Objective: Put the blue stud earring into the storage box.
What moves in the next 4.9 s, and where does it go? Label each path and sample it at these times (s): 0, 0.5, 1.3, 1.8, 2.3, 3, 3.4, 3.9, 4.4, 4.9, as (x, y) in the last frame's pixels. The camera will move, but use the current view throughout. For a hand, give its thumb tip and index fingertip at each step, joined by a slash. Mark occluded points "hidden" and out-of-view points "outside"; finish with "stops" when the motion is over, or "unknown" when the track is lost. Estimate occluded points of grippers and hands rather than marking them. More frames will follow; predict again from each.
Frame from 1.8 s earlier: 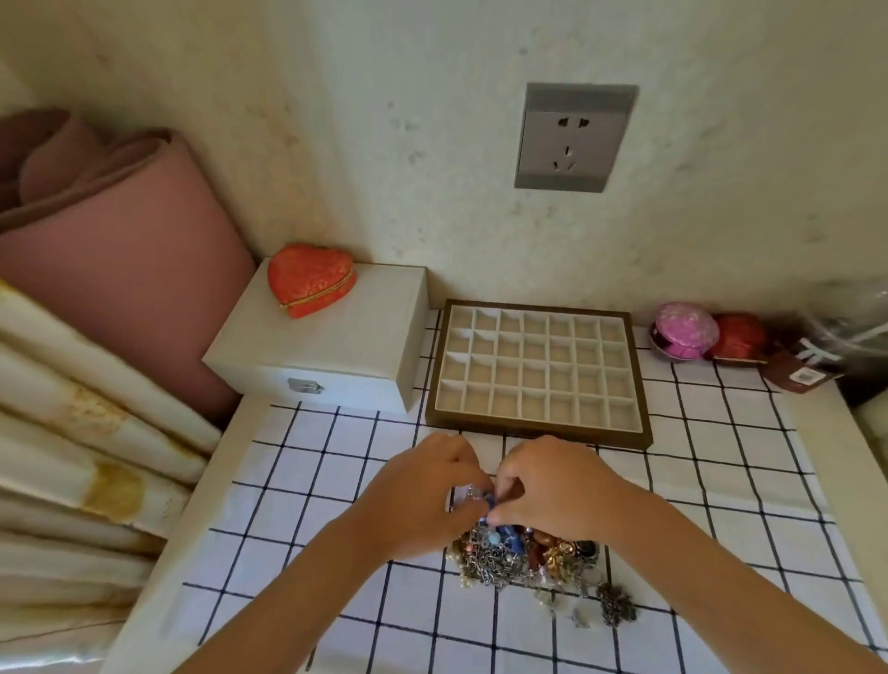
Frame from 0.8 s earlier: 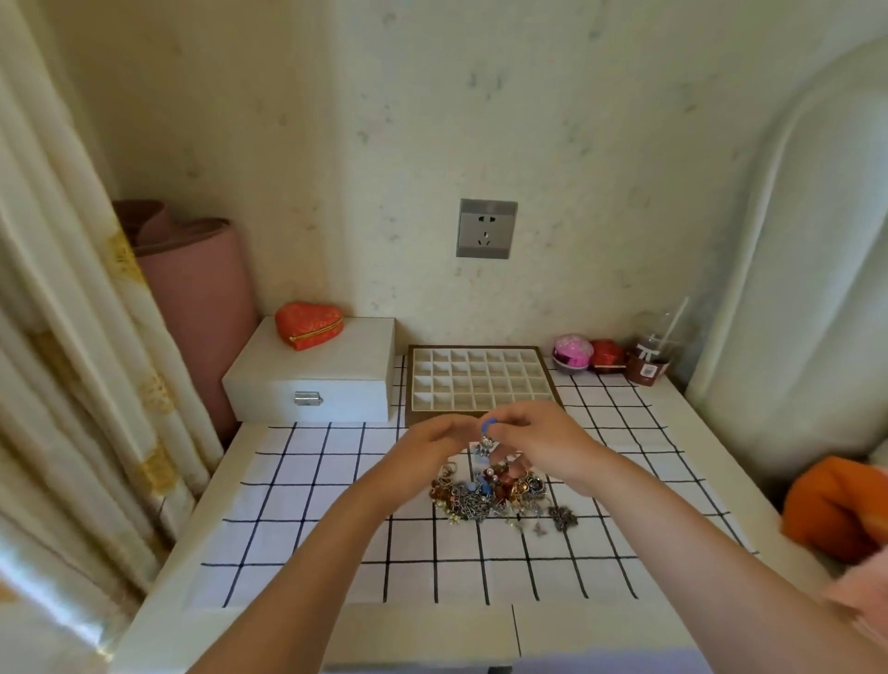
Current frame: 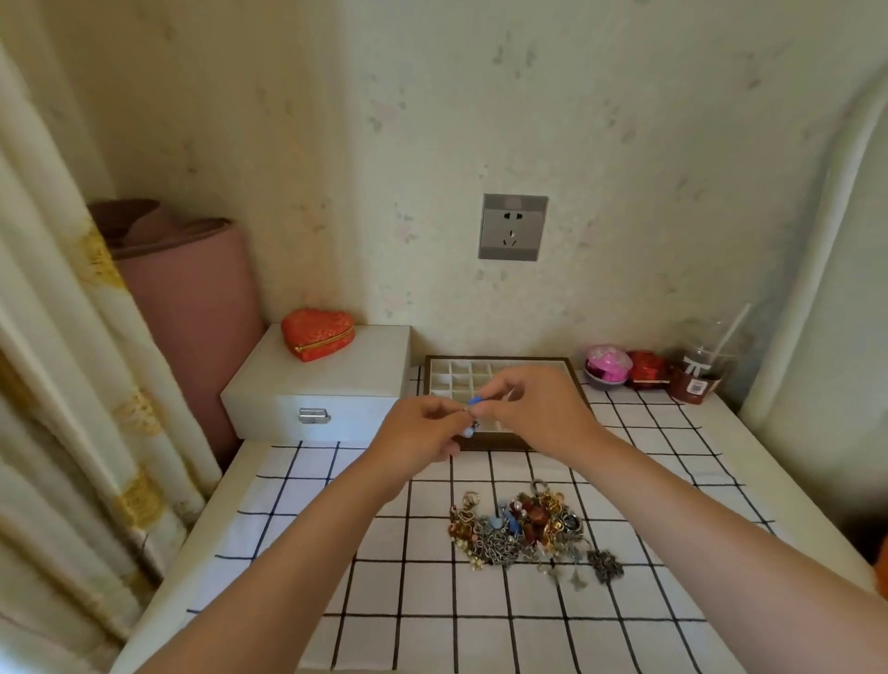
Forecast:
brown compartment storage tray: (502, 397) (502, 397) (515, 422) (518, 429) stops
blue stud earring: (472, 413) (451, 413) (496, 453) (439, 457) (444, 455) (444, 463) (442, 468) (448, 464) stops
left hand: (469, 408)/(474, 410) (442, 401)/(455, 402) (445, 471)/(457, 468) (420, 452)/(430, 438) (437, 457)/(439, 437) (426, 455)/(433, 450) (432, 470)/(447, 454) (440, 478)/(444, 452) (478, 499)/(490, 494) (497, 515)/(506, 510)
right hand: (471, 406)/(473, 402) (455, 408)/(450, 401) (494, 445)/(494, 449) (442, 447)/(447, 458) (444, 447)/(447, 452) (446, 451)/(454, 454) (438, 457)/(455, 454) (474, 460)/(439, 460) (498, 505)/(484, 501) (511, 519)/(501, 512)

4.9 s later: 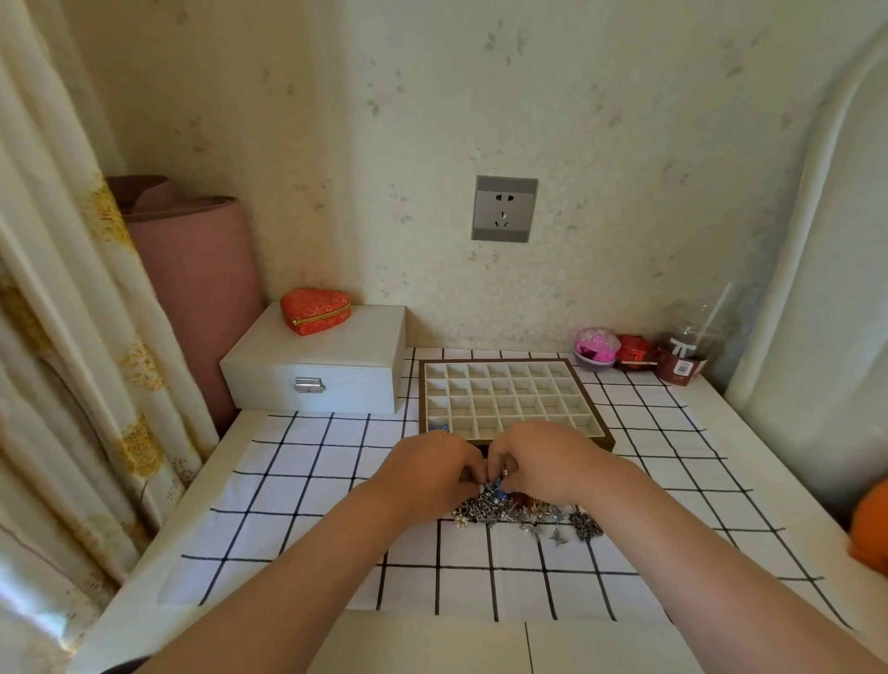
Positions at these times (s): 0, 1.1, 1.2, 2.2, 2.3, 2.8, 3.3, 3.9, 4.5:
blue stud earring: (497, 489) (472, 412) (470, 406) (457, 400) (459, 396) (461, 422) (457, 425) (464, 420) (461, 434)
left hand: (482, 476)/(492, 474) (466, 415)/(474, 408) (465, 410)/(472, 408) (458, 390)/(461, 393) (457, 389)/(461, 388) (458, 428)/(457, 422) (447, 422)/(456, 411) (469, 428)/(460, 412) (453, 435)/(465, 417)
right hand: (496, 481)/(487, 476) (480, 412)/(470, 398) (480, 405)/(470, 388) (464, 392)/(463, 379) (461, 394)/(464, 376) (465, 418)/(464, 415) (453, 425)/(467, 421) (468, 418)/(471, 413) (459, 416)/(462, 416)

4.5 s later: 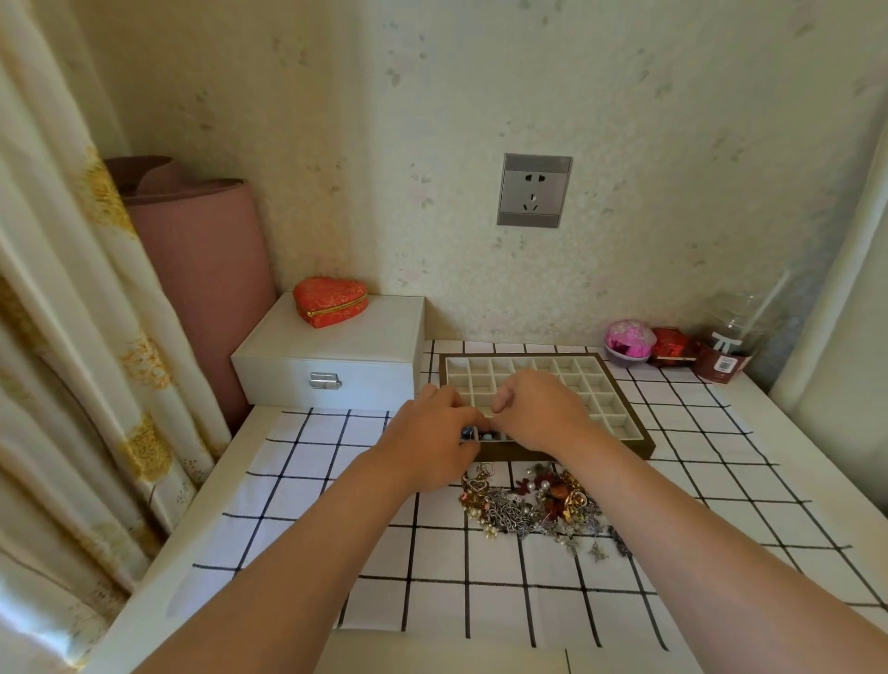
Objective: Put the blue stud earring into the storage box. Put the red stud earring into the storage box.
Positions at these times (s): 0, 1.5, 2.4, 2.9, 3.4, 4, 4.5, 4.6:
red stud earring: (522, 486) (522, 486) (512, 483) (519, 450) (507, 406) (495, 401) (510, 428) (507, 428)
left hand: (479, 436)/(492, 417) (465, 445)/(481, 409) (505, 483)/(511, 482) (527, 458)/(525, 449) (518, 414)/(511, 399) (497, 383)/(505, 386) (491, 443)/(493, 418) (489, 450)/(490, 420)
right hand: (485, 416)/(488, 416) (526, 412)/(501, 416) (520, 483)/(512, 475) (520, 458)/(519, 452) (508, 413)/(512, 405) (493, 403)/(497, 402) (517, 420)/(520, 432) (513, 420)/(516, 434)

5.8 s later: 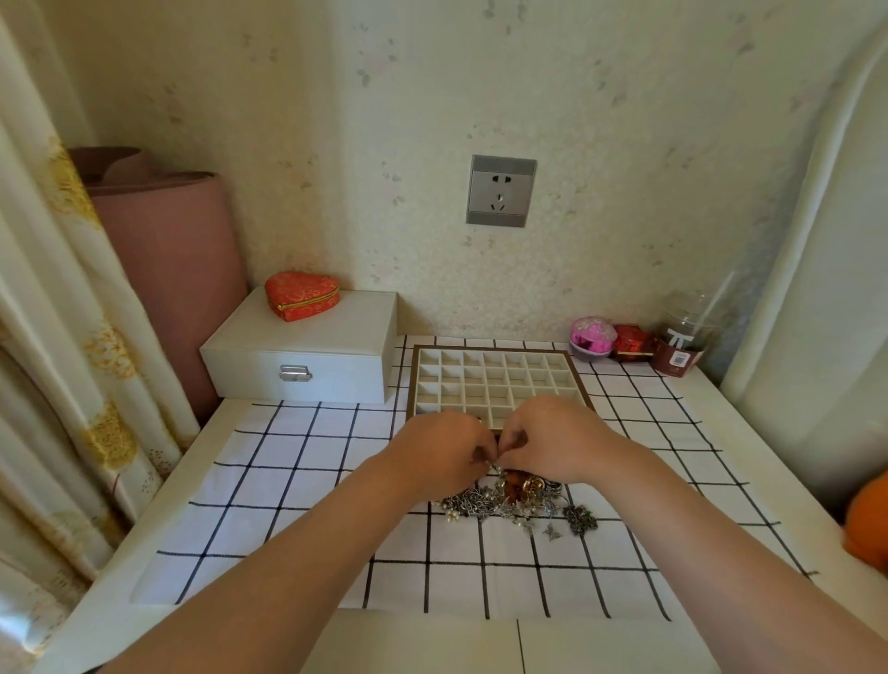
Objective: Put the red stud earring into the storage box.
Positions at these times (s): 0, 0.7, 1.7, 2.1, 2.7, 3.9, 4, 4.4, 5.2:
red stud earring: (495, 464) (492, 427) (481, 389) (479, 414) (477, 419) (481, 420) (480, 420) (480, 420) (473, 414)
left hand: (487, 454)/(503, 456) (487, 431)/(493, 417) (472, 385)/(480, 378) (462, 429)/(471, 401) (463, 427)/(473, 400) (470, 438)/(480, 406) (471, 438)/(481, 407) (471, 440)/(483, 408) (468, 417)/(473, 396)
right hand: (494, 461)/(498, 463) (488, 416)/(488, 431) (482, 385)/(480, 392) (479, 415)/(479, 424) (481, 416)/(478, 422) (508, 399)/(479, 411) (502, 405)/(482, 422) (497, 403)/(480, 418) (472, 414)/(476, 423)

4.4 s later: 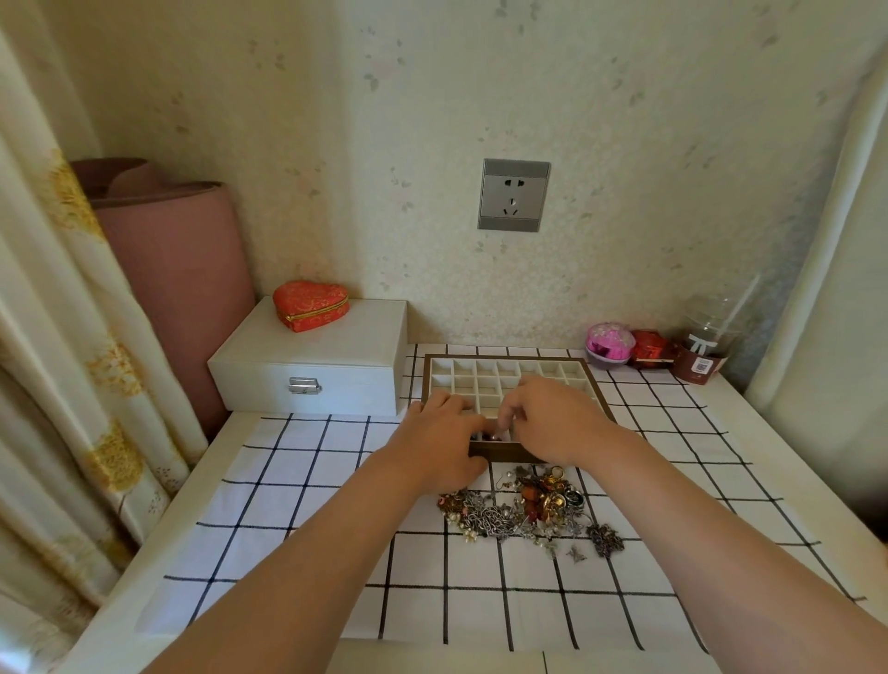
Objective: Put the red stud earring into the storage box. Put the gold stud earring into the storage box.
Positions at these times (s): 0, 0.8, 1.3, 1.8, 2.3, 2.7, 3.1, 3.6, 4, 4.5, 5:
red stud earring: (497, 434) (489, 427) (492, 428) (485, 424) (491, 387) (495, 396) (508, 407) (495, 419) (499, 434) hidden hidden
amber gold stud earring: (531, 493) (531, 493) (531, 493) (531, 493) (531, 493) (531, 493) (531, 493) (531, 493) (531, 493) (531, 493) (521, 456)
left hand: (488, 454)/(499, 420) (484, 431)/(489, 408) (480, 421)/(487, 407) (474, 418)/(484, 403) (486, 380)/(489, 376) (491, 387)/(502, 376) (501, 429)/(500, 420) (484, 431)/(486, 401) (484, 437)/(490, 410) (506, 469)/(512, 470) (518, 472)/(516, 454)
right hand: (513, 416)/(497, 431) (488, 427)/(492, 436) (489, 424)/(499, 437) (486, 430)/(482, 433) (491, 375)/(486, 376) (494, 394)/(493, 397) (505, 403)/(505, 406) (491, 421)/(489, 424) (501, 413)/(486, 420) (527, 474)/(518, 476) (525, 451)/(515, 451)

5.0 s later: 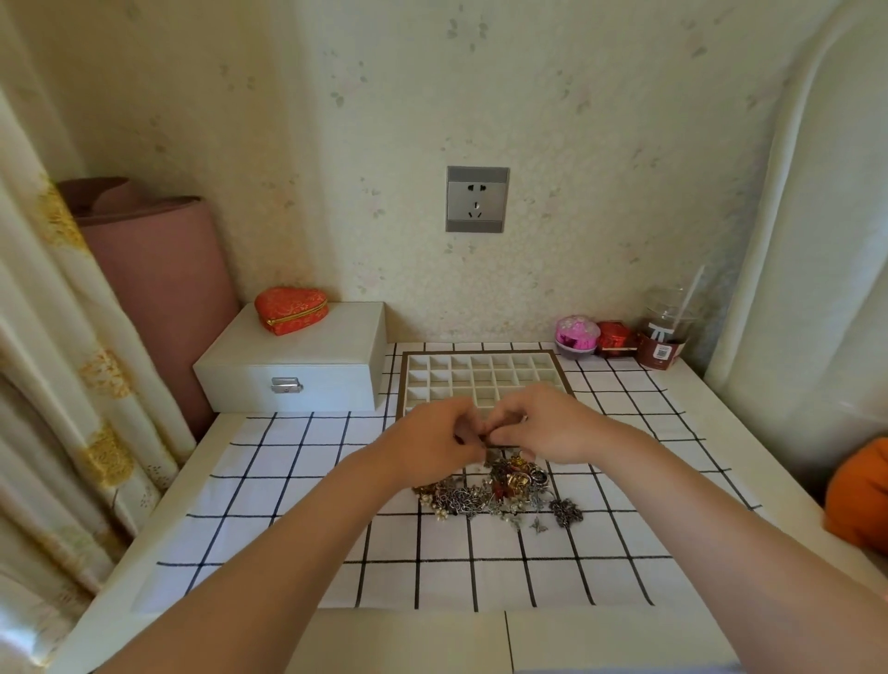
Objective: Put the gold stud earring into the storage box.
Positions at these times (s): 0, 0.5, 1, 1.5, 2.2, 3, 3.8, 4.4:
amber gold stud earring: (486, 439) (475, 391) (484, 409) (484, 413) (489, 419) stops
amber gold stud earring: (499, 488) (499, 488) (499, 488) (499, 488) (499, 488) (489, 452) (475, 399) (507, 374)
left hand: (484, 454)/(482, 438) (486, 389)/(474, 387) (462, 413)/(471, 407) (479, 429)/(484, 403) (483, 453)/(484, 448) (491, 467)/(494, 447) (484, 377)/(484, 385) (486, 413)/(497, 407)
right hand: (491, 435)/(482, 435) (477, 387)/(475, 378) (482, 404)/(483, 401) (479, 410)/(481, 410) (498, 448)/(484, 452) (488, 450)/(488, 461) (481, 402)/(473, 373) (503, 376)/(502, 363)

